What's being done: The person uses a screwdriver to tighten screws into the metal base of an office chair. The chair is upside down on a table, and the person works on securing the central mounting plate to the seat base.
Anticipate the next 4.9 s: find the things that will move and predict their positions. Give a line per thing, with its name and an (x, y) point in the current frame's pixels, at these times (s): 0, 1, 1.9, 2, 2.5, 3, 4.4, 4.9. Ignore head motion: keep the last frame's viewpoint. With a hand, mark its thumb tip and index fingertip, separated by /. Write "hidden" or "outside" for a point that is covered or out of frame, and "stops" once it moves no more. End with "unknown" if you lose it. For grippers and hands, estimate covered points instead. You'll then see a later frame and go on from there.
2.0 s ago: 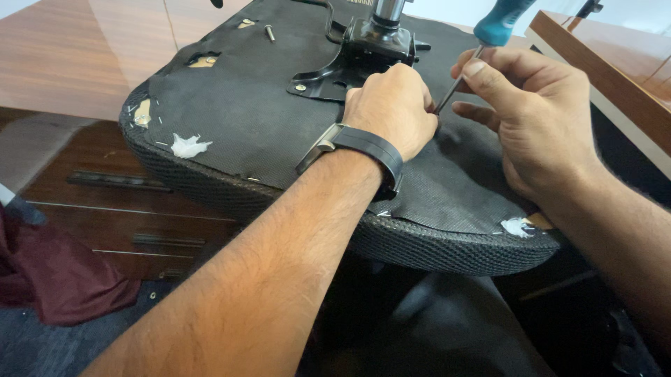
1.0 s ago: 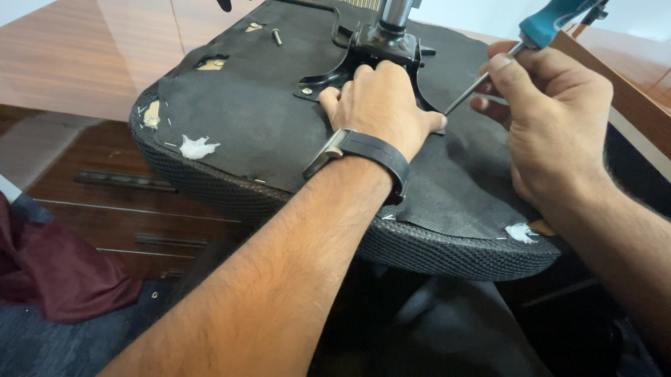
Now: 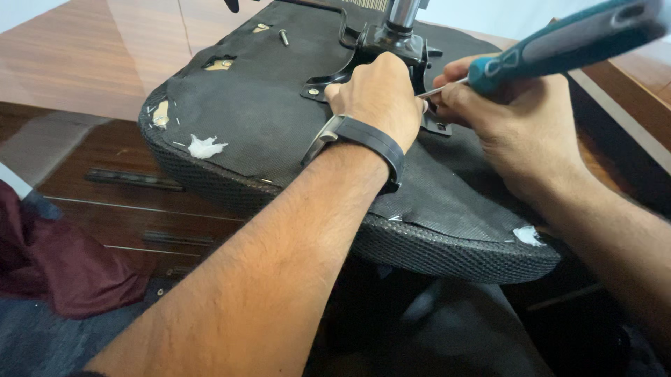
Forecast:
teal-handled screwdriver: (484, 74) (464, 80) (429, 74) (432, 79) (461, 88) (466, 98) (456, 84) (461, 104)
left hand: (424, 100)/(402, 96) (427, 103)/(405, 103) (427, 103)/(406, 93) (423, 98)/(412, 100) (428, 106)/(410, 101) (434, 111)/(412, 104) (430, 108)/(406, 102) (437, 114)/(412, 112)
right hand: (449, 93)/(452, 77) (435, 97)/(439, 93) (430, 98)/(479, 42) (415, 108)/(466, 38) (476, 97)/(484, 86) (526, 121)/(519, 75) (477, 94)/(492, 67) (458, 88)/(501, 77)

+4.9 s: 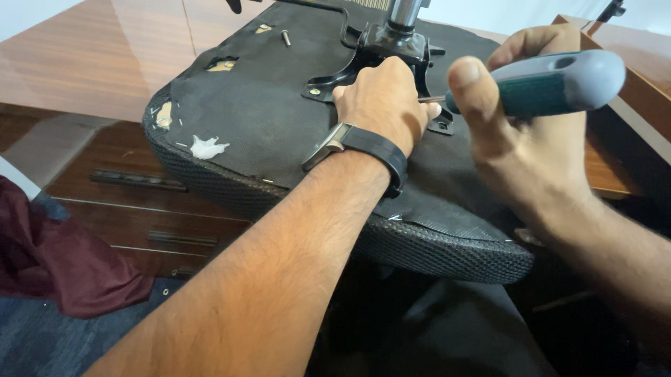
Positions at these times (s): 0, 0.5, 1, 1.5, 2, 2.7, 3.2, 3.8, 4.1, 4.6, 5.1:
teal-handled screwdriver: (461, 98) (503, 62) (531, 62) (559, 62) (564, 59) (561, 60) (562, 60) (568, 57) (578, 52) (566, 44) (544, 17)
small metal screw: hidden hidden (442, 76) (446, 74) (451, 72) (449, 114) (447, 115) (448, 113) (450, 115) hidden hidden
left hand: (438, 110)/(412, 108) (410, 71)/(393, 51) (444, 81)/(451, 61) (456, 98)/(454, 85) (463, 75)/(462, 68) (449, 117)/(453, 108) (446, 124)/(452, 103) (449, 125)/(448, 109) (448, 124)/(446, 111) (444, 120)/(451, 113) (446, 111)/(446, 105)
right hand: (457, 82)/(502, 70) (493, 75)/(509, 68) (551, 31)/(571, 31) (587, 36)/(592, 45) (596, 32)/(565, 51) (593, 43)/(561, 53) (594, 46)/(565, 52) (606, 48)/(554, 67) (616, 48)/(559, 61) (600, 39)/(565, 37) (497, 46)/(509, 4)

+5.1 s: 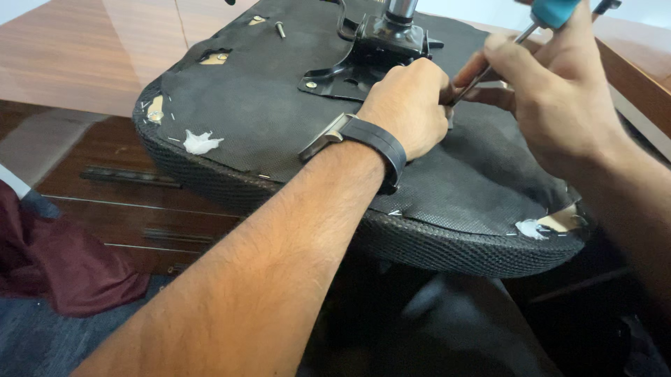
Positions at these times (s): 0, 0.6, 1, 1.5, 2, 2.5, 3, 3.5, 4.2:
teal-handled screwdriver: (547, 15) (558, 25) (562, 28) (556, 28) (545, 33) (538, 25) (517, 15) (506, 16) (518, 7)
left hand: (448, 110)/(448, 104) (450, 120)/(452, 107) (449, 112)/(453, 112) (456, 115)/(454, 104) (447, 108)/(458, 68) (457, 108)/(450, 98) (453, 103)/(458, 97) (455, 102)/(457, 97) (452, 104)/(453, 105)
right hand: (499, 44)/(512, 2) (502, 49)/(482, 72) (509, 49)/(478, 80) (489, 64)/(489, 80) (470, 67)/(485, 87) (467, 60)/(472, 88) (476, 77)/(468, 73) (467, 80)/(472, 79) (475, 62)/(474, 72)

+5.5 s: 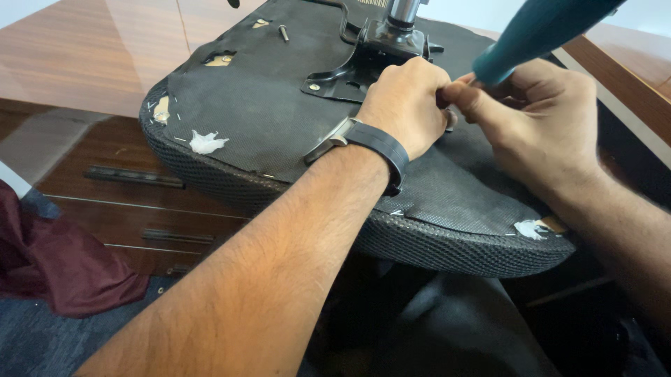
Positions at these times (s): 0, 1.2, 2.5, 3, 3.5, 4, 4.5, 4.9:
teal-handled screwdriver: (491, 69) (552, 29) (524, 34) (528, 35) (499, 40) (509, 44) (496, 43) (507, 50)
left hand: (453, 117)/(444, 105) (449, 119)/(447, 67) (457, 105)/(457, 101) (460, 114)/(457, 103) (455, 109)/(450, 110) (466, 110)/(458, 106) (452, 109)/(453, 105) (458, 109)/(458, 105)
right hand: (457, 91)/(464, 92) (500, 66)/(494, 70) (484, 77)/(468, 74) (465, 68)/(480, 89) (475, 75)/(468, 75) (466, 76)/(482, 79) (472, 80)/(463, 78) (466, 87)/(471, 85)

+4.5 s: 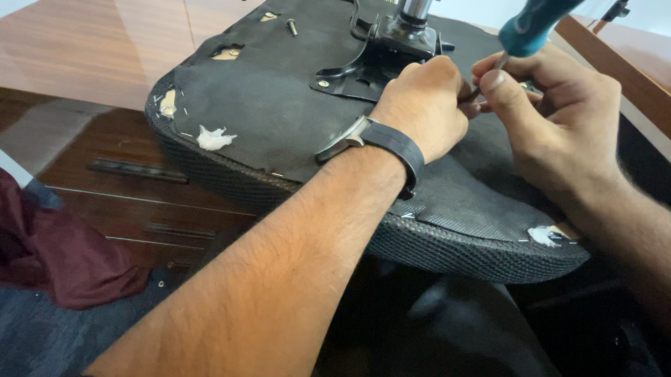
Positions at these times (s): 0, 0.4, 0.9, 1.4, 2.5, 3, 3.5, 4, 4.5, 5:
teal-handled screwdriver: (519, 40) (530, 48) (554, 44) (529, 41) (536, 57) (522, 73) (549, 43) (523, 25) (511, 39) (534, 10)
left hand: (465, 107)/(466, 104) (472, 107)/(472, 103) (480, 109)/(472, 105) (475, 106)/(473, 99) (454, 106)/(452, 96) (456, 101)/(453, 95) (470, 102)/(463, 88) (470, 98)/(477, 90) (475, 101)/(471, 93) (473, 96)/(480, 91)
right hand: (491, 78)/(482, 75) (483, 85)/(489, 83) (490, 75)/(501, 77) (489, 80)/(491, 75) (478, 82)/(489, 88) (490, 80)/(498, 90) (484, 75)/(482, 75) (489, 67)/(479, 60) (481, 71)/(488, 82) (509, 52)/(496, 49)

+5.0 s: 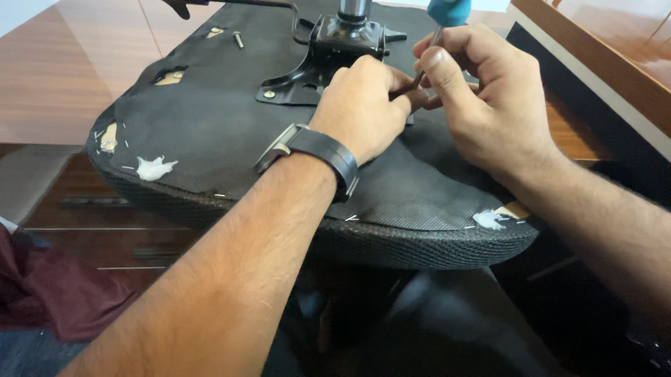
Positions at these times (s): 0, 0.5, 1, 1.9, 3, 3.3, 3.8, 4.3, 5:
teal-handled screwdriver: (448, 13) (473, 21) (475, 25) (465, 58) (489, 39) (494, 64) (509, 39) (482, 13) (486, 11)
left hand: (413, 98)/(421, 92) (412, 127)/(412, 104) (417, 123)/(418, 100) (414, 130)/(407, 119) (408, 119)/(393, 112) (402, 125)/(410, 119) (418, 117)/(412, 109) (407, 110)/(416, 103) (399, 118)/(414, 99)
right hand: (431, 55)/(422, 52) (449, 63)/(430, 67) (437, 69)/(440, 74) (420, 90)/(431, 97) (429, 74)/(440, 97) (420, 80)/(423, 106) (440, 52)/(432, 105) (451, 63)/(436, 52) (449, 59)/(437, 57)

